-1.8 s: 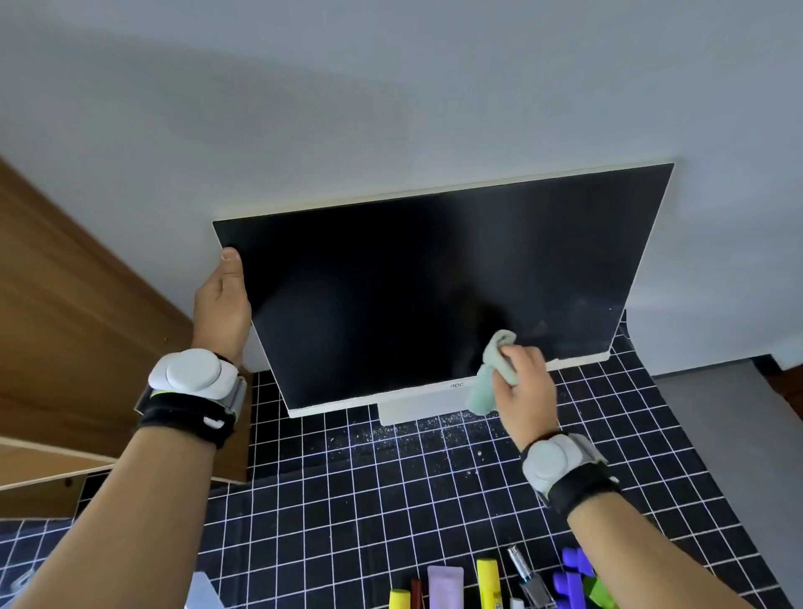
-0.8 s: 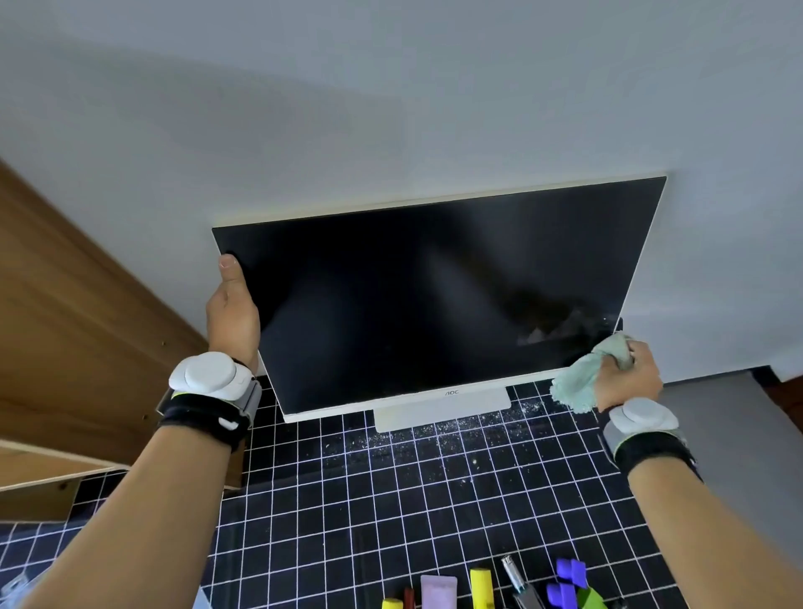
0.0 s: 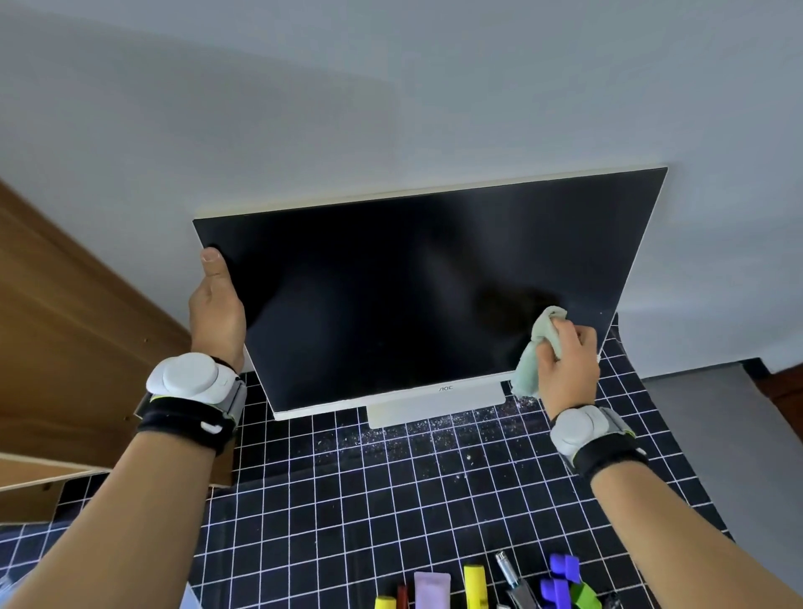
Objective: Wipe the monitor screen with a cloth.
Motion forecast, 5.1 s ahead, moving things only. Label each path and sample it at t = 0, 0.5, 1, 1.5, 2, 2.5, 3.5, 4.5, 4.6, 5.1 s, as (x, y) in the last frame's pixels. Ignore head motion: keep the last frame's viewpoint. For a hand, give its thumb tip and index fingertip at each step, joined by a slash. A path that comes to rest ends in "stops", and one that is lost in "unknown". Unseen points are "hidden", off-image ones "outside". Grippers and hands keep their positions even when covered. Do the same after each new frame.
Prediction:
light green cloth: (537, 350) (586, 356) (554, 333) (597, 363) (513, 370) (594, 370) (595, 367) (364, 396) (366, 397) (377, 398)
left hand: (209, 250)/(252, 273) (207, 248)/(244, 282) (208, 249)/(248, 283) (203, 246)/(226, 267) (207, 250)/(234, 268) (206, 244)/(234, 263) (210, 251)/(249, 274) (204, 249)/(231, 262) stops
right hand: (548, 345)/(551, 324) (612, 341)/(617, 325) (569, 326)/(565, 305) (622, 353)/(624, 338) (517, 370)/(522, 344) (611, 358)/(615, 343) (615, 352)/(620, 342) (383, 428)/(371, 407) (389, 429)/(375, 407) (406, 426)/(388, 407)

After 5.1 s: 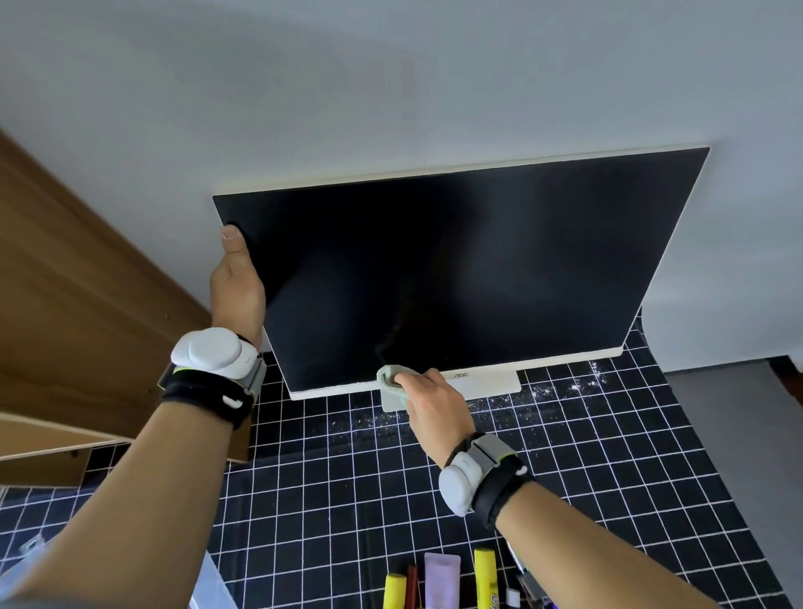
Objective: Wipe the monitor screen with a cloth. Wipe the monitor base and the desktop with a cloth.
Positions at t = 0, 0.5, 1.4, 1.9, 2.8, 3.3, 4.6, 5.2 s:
light green cloth: (391, 382) (340, 390) (369, 461) (520, 444) (627, 390) (603, 374) (599, 387) (534, 404)
left hand: (226, 227)/(251, 246) (231, 228)/(262, 265) (230, 230)/(258, 258) (211, 249)/(246, 274) (384, 445)/(346, 432) (373, 519)/(342, 496) (376, 534)/(339, 488) (377, 532)/(339, 487)
right hand: (420, 411)/(402, 391) (381, 430)/(353, 404) (385, 449)/(368, 437) (532, 425)/(529, 414) (647, 363)/(647, 373) (613, 369)/(607, 358) (609, 385)/(596, 364) (549, 418)/(523, 392)

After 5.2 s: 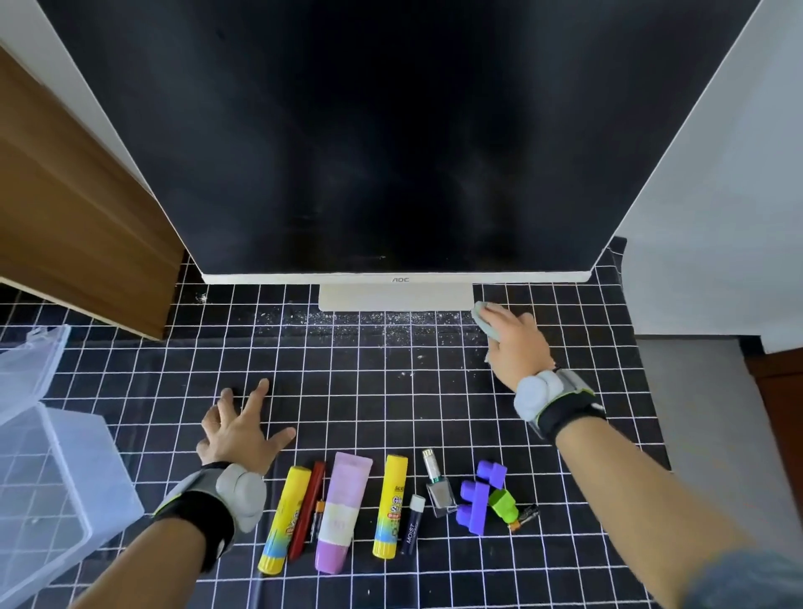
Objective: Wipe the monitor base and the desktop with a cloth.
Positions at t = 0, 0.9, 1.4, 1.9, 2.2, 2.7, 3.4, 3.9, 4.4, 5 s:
light green cloth: (486, 324) (528, 352) (455, 324) (413, 322) (395, 348) (488, 381) (381, 364) (531, 372) (433, 346) (334, 346)
right hand: (497, 340)/(476, 310) (553, 342)/(539, 312) (459, 347)/(458, 326) (414, 351)/(420, 319) (365, 367)/(348, 328) (496, 360)/(480, 328) (377, 353)/(353, 325) (539, 364)/(518, 335) (401, 345)/(395, 324) (309, 360)/(289, 336)

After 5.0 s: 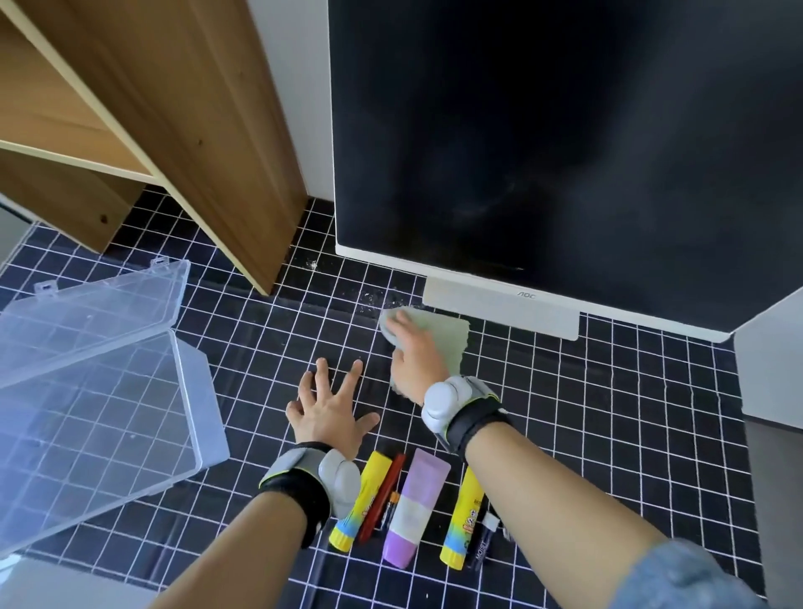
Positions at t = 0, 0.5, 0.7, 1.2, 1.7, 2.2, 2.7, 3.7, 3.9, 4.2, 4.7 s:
light green cloth: (429, 342) (404, 361) (407, 355) (385, 316) (351, 271) (323, 241) (325, 265) (326, 229) (323, 228) (316, 261) (338, 316)
left hand: (376, 407)/(356, 355) (347, 402)/(313, 345) (346, 404)/(314, 346) (347, 404)/(314, 346) (345, 403)/(314, 345) (344, 402)/(314, 345) (345, 402)/(314, 344) (336, 403)/(273, 356) stops
right hand: (403, 349)/(386, 321) (399, 389)/(389, 354) (381, 386)/(385, 337) (352, 329)/(378, 297) (335, 280)/(362, 248) (306, 240)/(324, 212) (295, 285)/(285, 275) (306, 246)/(309, 231) (306, 246)/(296, 226) (296, 290)/(278, 280) (336, 340)/(313, 325)

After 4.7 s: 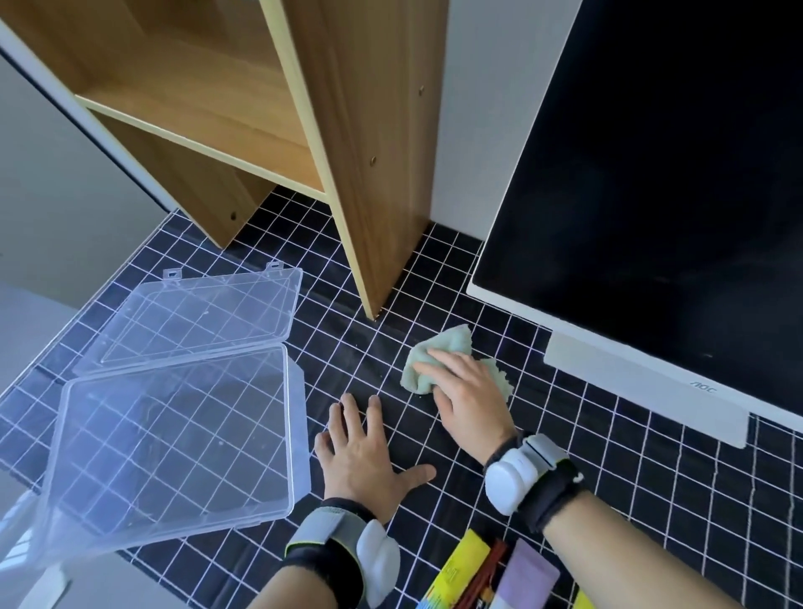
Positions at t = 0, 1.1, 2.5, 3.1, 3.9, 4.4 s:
light green cloth: (448, 359) (418, 314) (470, 409) (713, 507) (660, 471) (684, 408)
left hand: (437, 461)/(371, 390) (435, 461)/(371, 391) (440, 464)/(371, 391) (441, 467)/(374, 400) (483, 460)/(439, 364) (483, 458)/(438, 364)
right hand: (441, 385)/(419, 363) (407, 324)/(393, 312) (472, 451)/(443, 424) (721, 545)/(690, 503) (668, 473)/(674, 447) (665, 419)/(673, 387)

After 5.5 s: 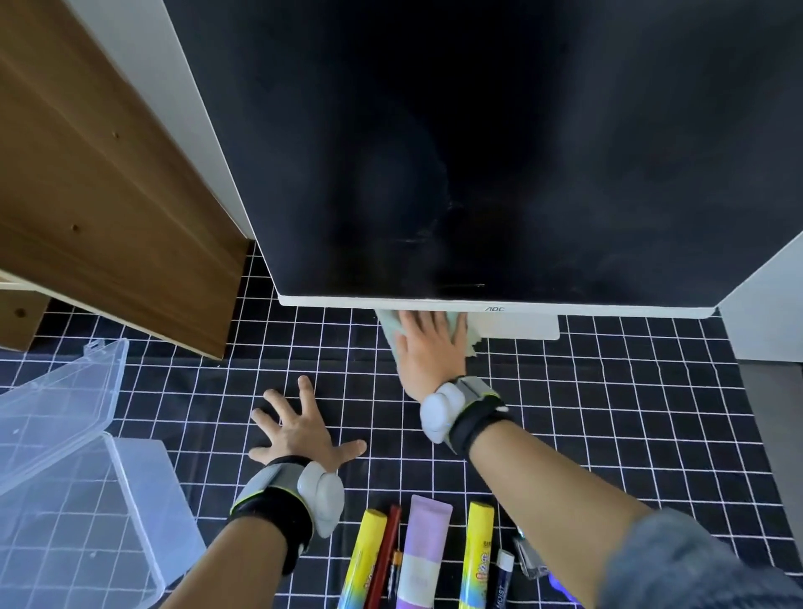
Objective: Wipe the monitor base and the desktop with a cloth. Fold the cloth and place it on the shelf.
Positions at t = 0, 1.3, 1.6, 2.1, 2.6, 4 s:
light green cloth: (420, 329) (455, 338) (520, 337) (421, 361) (457, 411) outside
left hand: (366, 442)/(299, 375) (366, 442)/(299, 374) (366, 440)/(298, 374) (367, 441)/(297, 374) (408, 394)/(426, 417) unknown
right hand: (400, 335)/(402, 305) (460, 340)/(453, 309) (514, 337)/(516, 304) (437, 354)/(427, 355) (509, 385)/(463, 377) unknown

